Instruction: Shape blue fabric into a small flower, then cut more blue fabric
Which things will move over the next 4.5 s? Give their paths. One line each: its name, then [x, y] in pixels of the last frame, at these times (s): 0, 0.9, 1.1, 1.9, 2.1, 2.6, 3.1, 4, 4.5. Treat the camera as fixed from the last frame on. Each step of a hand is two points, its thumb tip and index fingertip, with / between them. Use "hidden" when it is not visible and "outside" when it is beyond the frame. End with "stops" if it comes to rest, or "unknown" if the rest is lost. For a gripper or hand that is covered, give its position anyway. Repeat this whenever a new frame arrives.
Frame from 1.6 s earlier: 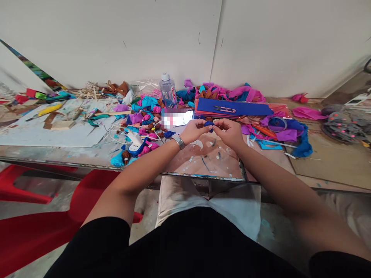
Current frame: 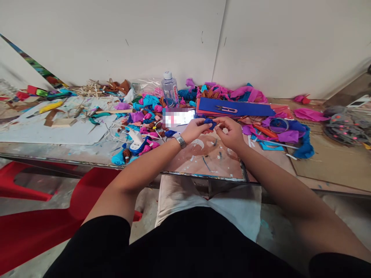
small dark blue fabric piece: [210, 123] [209, 121] [209, 120] [215, 116] [216, 116] [215, 119] [214, 119] stops
left hand: [215, 125]/[211, 126] [213, 122]/[210, 125] [214, 123]/[209, 122] [216, 128]/[211, 123] [215, 126]/[210, 124] [216, 127]/[209, 125] [216, 128]/[208, 117] [217, 129]/[208, 132] [216, 125]/[209, 130]
right hand: [215, 128]/[213, 122] [212, 130]/[211, 129] [212, 129]/[211, 128] [216, 125]/[215, 124] [215, 126]/[215, 123] [215, 126]/[216, 124] [214, 124]/[215, 124] [214, 127]/[216, 121] [212, 127]/[217, 120]

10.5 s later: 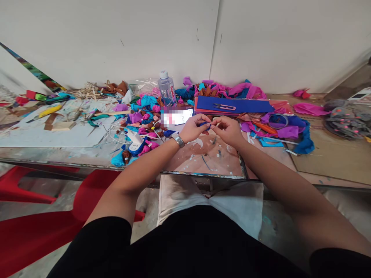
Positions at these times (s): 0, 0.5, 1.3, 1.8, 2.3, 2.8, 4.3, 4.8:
small dark blue fabric piece: [206, 123] [208, 121] [212, 118] [212, 119] [212, 119] [209, 122] [210, 118] [215, 124]
left hand: [214, 126]/[209, 123] [213, 132]/[210, 120] [214, 129]/[211, 120] [215, 125]/[208, 125] [216, 128]/[207, 128] [217, 128]/[211, 129] [213, 125]/[209, 128] [214, 129]/[209, 133]
right hand: [211, 127]/[212, 126] [212, 124]/[215, 124] [212, 125]/[215, 124] [210, 126]/[214, 126] [211, 123]/[215, 123] [212, 126]/[212, 124] [212, 125]/[213, 123] [211, 134]/[207, 121]

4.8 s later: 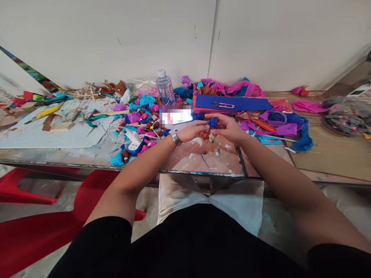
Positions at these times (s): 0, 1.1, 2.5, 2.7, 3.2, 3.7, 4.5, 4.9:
left hand: [213, 128]/[208, 131] [213, 125]/[208, 122] [214, 126]/[210, 130] [213, 125]/[209, 129] [212, 124]/[208, 129] [211, 126]/[208, 123] stops
right hand: [210, 133]/[206, 120] [208, 131]/[211, 122] [210, 123]/[210, 122] stops

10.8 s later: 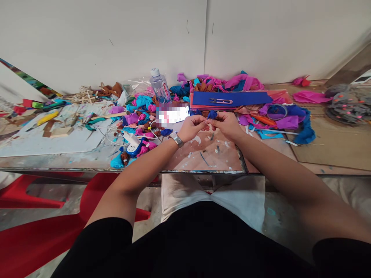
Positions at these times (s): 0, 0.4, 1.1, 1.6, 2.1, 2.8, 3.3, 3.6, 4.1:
right hand: [206, 121]/[209, 123] [207, 120]/[210, 124] [206, 121]/[210, 124] [206, 120]/[209, 120] [206, 121]/[208, 117] [207, 122]/[209, 115] [207, 122]/[209, 113] [206, 123]/[208, 113] [206, 123]/[207, 115]

